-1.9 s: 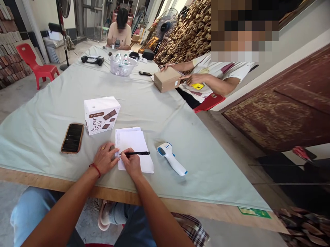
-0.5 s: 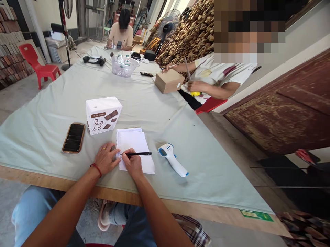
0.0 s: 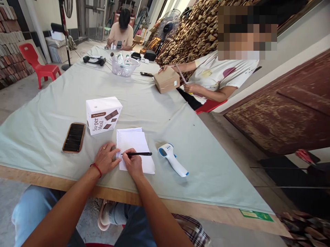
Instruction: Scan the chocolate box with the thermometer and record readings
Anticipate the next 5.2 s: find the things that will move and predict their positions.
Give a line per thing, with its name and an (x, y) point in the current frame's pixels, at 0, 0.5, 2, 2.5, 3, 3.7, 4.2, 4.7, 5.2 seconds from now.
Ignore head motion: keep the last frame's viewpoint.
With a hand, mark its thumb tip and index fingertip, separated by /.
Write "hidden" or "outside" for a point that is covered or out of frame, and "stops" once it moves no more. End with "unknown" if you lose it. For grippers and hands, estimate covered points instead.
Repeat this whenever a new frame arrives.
white chocolate box: (104, 115) (104, 115) (104, 115) (104, 115) (101, 113) (110, 127) stops
white and blue infrared thermometer: (172, 158) (172, 158) (172, 158) (172, 158) (169, 152) (120, 153) (116, 151) stops
left hand: (119, 159)/(120, 151) (119, 160)/(120, 152) (119, 160)/(120, 151) (114, 155)/(115, 149) (100, 123)/(88, 114) (99, 133)/(97, 129) stops
right hand: (124, 154)/(124, 155) (125, 153)/(125, 155) (125, 153)/(125, 155) (136, 147)/(131, 143) (165, 157)/(172, 154) (113, 160)/(112, 159) (108, 156)/(107, 156) stops

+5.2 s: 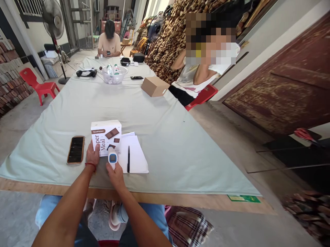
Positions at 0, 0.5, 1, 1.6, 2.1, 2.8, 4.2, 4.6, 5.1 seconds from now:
white chocolate box: (106, 138) (106, 138) (107, 135) (104, 134) (100, 133) stops
white and blue infrared thermometer: (112, 159) (133, 159) (174, 161) (163, 154) (166, 164) stops
black pen: (128, 159) (128, 159) (128, 159) (128, 159) (131, 154) (148, 166) (151, 185) (138, 171) (149, 202)
stack of white paper sheets: (133, 154) (133, 154) (133, 154) (133, 154) (129, 150) (129, 152) (127, 164) stops
right hand: (107, 163)/(108, 164) (127, 162)/(123, 160) (157, 163)/(154, 167) (162, 161)/(165, 154) (129, 158)/(131, 160) (138, 163)/(140, 158) (136, 173)/(135, 170) (137, 178)/(132, 175) (131, 197)/(130, 201)

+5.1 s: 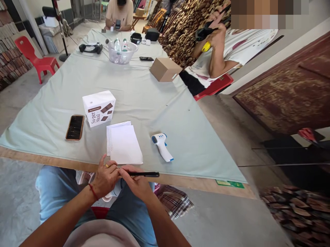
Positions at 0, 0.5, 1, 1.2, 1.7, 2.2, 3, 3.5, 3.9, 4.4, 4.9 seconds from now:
white and blue infrared thermometer: (162, 146) (162, 146) (162, 146) (162, 146) (162, 146) (162, 146) (162, 146) (162, 146) (162, 146) (159, 143) (112, 138)
black pen: (140, 174) (132, 151) (128, 156) (128, 156) (128, 156) (127, 155) (128, 155) (132, 157) (130, 146) stops
left hand: (119, 173)/(120, 175) (114, 159)/(113, 148) (113, 155)/(113, 147) (113, 156)/(113, 147) (113, 155)/(113, 148) (113, 155)/(113, 147) (113, 155)/(113, 147) (113, 156)/(113, 147) (102, 143)/(97, 134) (97, 120)/(90, 113) unknown
right hand: (124, 170)/(122, 174) (117, 151)/(118, 151) (116, 153)/(116, 155) (116, 153)/(116, 155) (115, 154)/(115, 156) (115, 153)/(116, 156) (117, 153)/(117, 155) (123, 149)/(121, 148) (139, 141)/(132, 134) (158, 149)/(160, 147) (110, 144)/(110, 149)

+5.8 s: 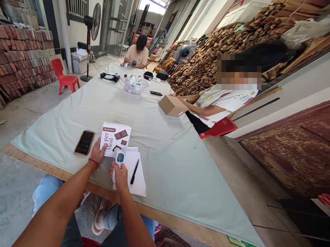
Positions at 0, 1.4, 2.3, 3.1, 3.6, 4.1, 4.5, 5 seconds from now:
white chocolate box: (115, 139) (116, 139) (116, 134) (120, 123) (115, 125) stops
white and blue infrared thermometer: (119, 158) (119, 158) (181, 171) (170, 185) stops
black pen: (135, 172) (135, 172) (135, 172) (135, 172) (137, 158) (142, 183) (133, 169) (129, 173)
left hand: (107, 144)/(104, 138) (107, 143)/(104, 137) (110, 142)/(105, 135) (113, 132)/(106, 122) (112, 160)/(109, 149) (115, 173)/(116, 162) stops
right hand: (113, 162)/(114, 164) (113, 161)/(112, 161) (166, 172)/(159, 173) (134, 164)/(131, 156) (136, 159)/(133, 158) (127, 165)/(127, 166) (122, 167)/(121, 165) (120, 167)/(119, 168)

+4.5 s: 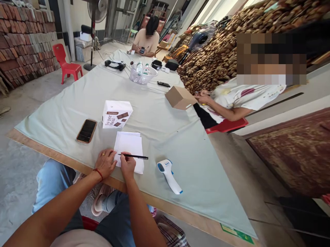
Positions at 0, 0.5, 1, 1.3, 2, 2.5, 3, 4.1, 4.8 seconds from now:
black pen: (133, 156) (128, 159) (126, 158) (126, 158) (128, 158) stops
right hand: (122, 156)/(121, 154) (120, 156)/(119, 157) (119, 156)/(119, 157) (119, 156)/(119, 158) (120, 156)/(119, 157) (120, 156)/(119, 157) (119, 155)/(119, 157) (121, 156)/(120, 157) (133, 153)/(130, 148)

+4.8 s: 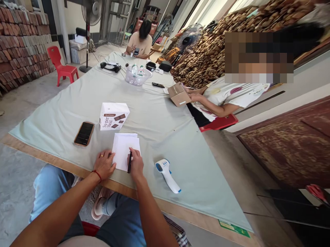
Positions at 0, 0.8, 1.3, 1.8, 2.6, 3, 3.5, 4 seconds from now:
white chocolate box: (114, 117) (112, 121) (110, 123) (112, 133) stops
white and blue infrared thermometer: (167, 174) (164, 168) (151, 162) (123, 138) (122, 137) (122, 137) (127, 139) (169, 159)
black pen: (129, 161) (121, 159) stops
right hand: (131, 154)/(128, 150) (163, 175)/(168, 170) (141, 165)/(140, 162) (116, 142)/(115, 149) (114, 140)/(115, 148) (114, 140)/(115, 148) (119, 142)/(117, 148) (152, 159)/(148, 166)

